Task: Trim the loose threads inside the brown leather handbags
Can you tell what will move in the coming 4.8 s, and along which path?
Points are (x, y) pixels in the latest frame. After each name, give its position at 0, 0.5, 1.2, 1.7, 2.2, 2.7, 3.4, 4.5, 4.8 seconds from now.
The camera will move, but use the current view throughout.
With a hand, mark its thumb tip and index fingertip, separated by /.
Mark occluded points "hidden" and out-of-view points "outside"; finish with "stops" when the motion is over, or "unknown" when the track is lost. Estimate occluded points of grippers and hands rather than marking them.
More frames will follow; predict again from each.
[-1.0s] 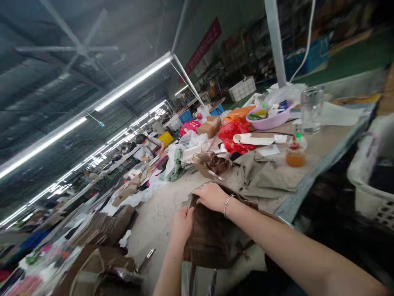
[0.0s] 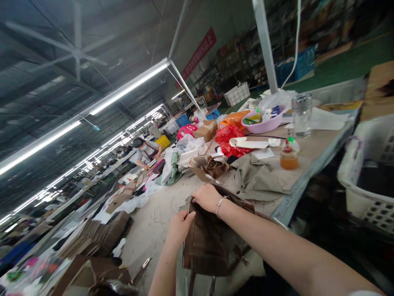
brown leather handbag: (211, 238) (210, 240) (214, 235) (216, 229) (214, 241) (217, 242) (218, 238) (218, 233) (219, 232)
left hand: (193, 212)/(192, 221) (191, 206)/(192, 210) (193, 199)/(193, 207) (193, 199)/(192, 205) unknown
right hand: (194, 200)/(196, 199) (195, 203)/(196, 199) (212, 205)/(205, 192) (249, 219)/(246, 189) (245, 206)/(242, 205) (230, 203)/(223, 195) (224, 197)/(227, 202) (218, 199)/(222, 202) (217, 199)/(224, 203)

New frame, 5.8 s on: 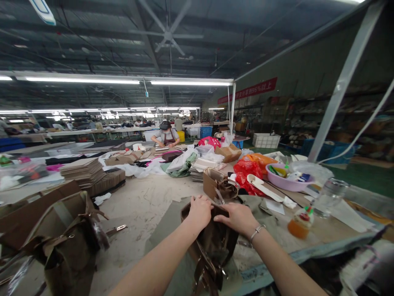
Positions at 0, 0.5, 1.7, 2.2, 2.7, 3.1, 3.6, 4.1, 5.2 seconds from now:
brown leather handbag: (213, 242) (210, 241) (207, 234) (210, 241) (214, 244) (214, 246) (216, 246) (217, 247) (205, 249)
left hand: (212, 207)/(210, 209) (205, 205)/(203, 208) (202, 199)/(199, 204) (198, 213)/(199, 209) (206, 207)/(203, 208) (206, 203)/(201, 205) (206, 204)/(202, 206) (204, 221)/(199, 199) (202, 207)/(201, 209)
right hand: (216, 216)/(221, 212) (216, 207)/(220, 210) (207, 206)/(213, 206) (211, 206)/(213, 209) (216, 210)/(219, 213) (215, 211)/(218, 215) (207, 214)/(214, 214) (212, 206)/(216, 212) (209, 209)/(213, 211)

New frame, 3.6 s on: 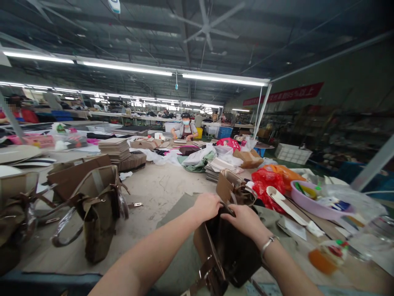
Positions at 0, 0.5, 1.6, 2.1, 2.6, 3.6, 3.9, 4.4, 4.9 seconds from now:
brown leather handbag: (227, 248) (228, 250) (215, 248) (215, 247) (214, 248) (213, 247) (213, 247) (215, 249) (210, 247)
left hand: (222, 205)/(217, 205) (218, 221)/(216, 198) (217, 207)/(215, 207) (217, 209)/(218, 201) (215, 207)/(216, 205) (215, 201)/(213, 204) (214, 200)/(213, 203) (212, 200)/(213, 202) (213, 206)/(213, 198)
right hand: (222, 214)/(229, 217) (227, 208)/(231, 215) (225, 210)/(228, 213) (225, 207)/(227, 209) (225, 206)/(228, 208) (225, 206)/(227, 208) (225, 206)/(226, 208) (220, 207)/(225, 206) (219, 205)/(220, 206)

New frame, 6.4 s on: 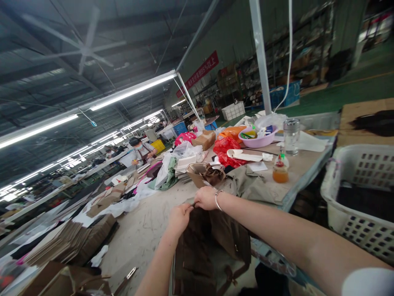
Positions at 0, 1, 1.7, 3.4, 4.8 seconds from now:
brown leather handbag: (211, 249) (212, 248) (209, 248) (196, 234) (194, 228)
left hand: (192, 207)/(193, 213) (185, 211)/(187, 216) (194, 208)/(195, 210) (156, 260)/(162, 255) (172, 226)/(172, 222)
right hand: (196, 206)/(197, 205) (196, 205)/(198, 205) (197, 197)/(194, 187) (237, 248)/(239, 251) (183, 212)/(189, 211)

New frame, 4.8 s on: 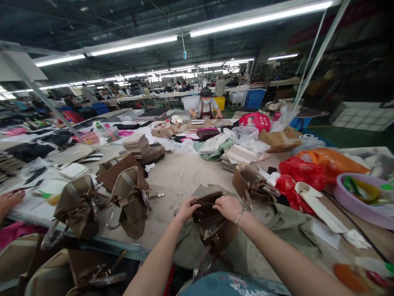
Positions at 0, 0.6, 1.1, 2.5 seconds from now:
brown leather handbag: (214, 224) (221, 218) (221, 215) (224, 217)
left hand: (199, 205)/(200, 200) (207, 200)/(207, 199) (207, 197)/(208, 194) (210, 198)/(212, 199)
right hand: (214, 205)/(218, 207) (221, 196)/(225, 199) (220, 192)/(224, 196) (223, 192)/(226, 195)

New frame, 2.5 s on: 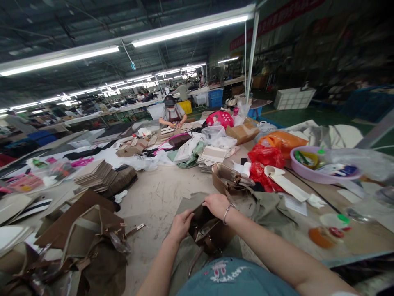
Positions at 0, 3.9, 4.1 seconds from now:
right hand: (204, 204)/(208, 205) (239, 142)/(239, 136) (243, 142)/(246, 141)

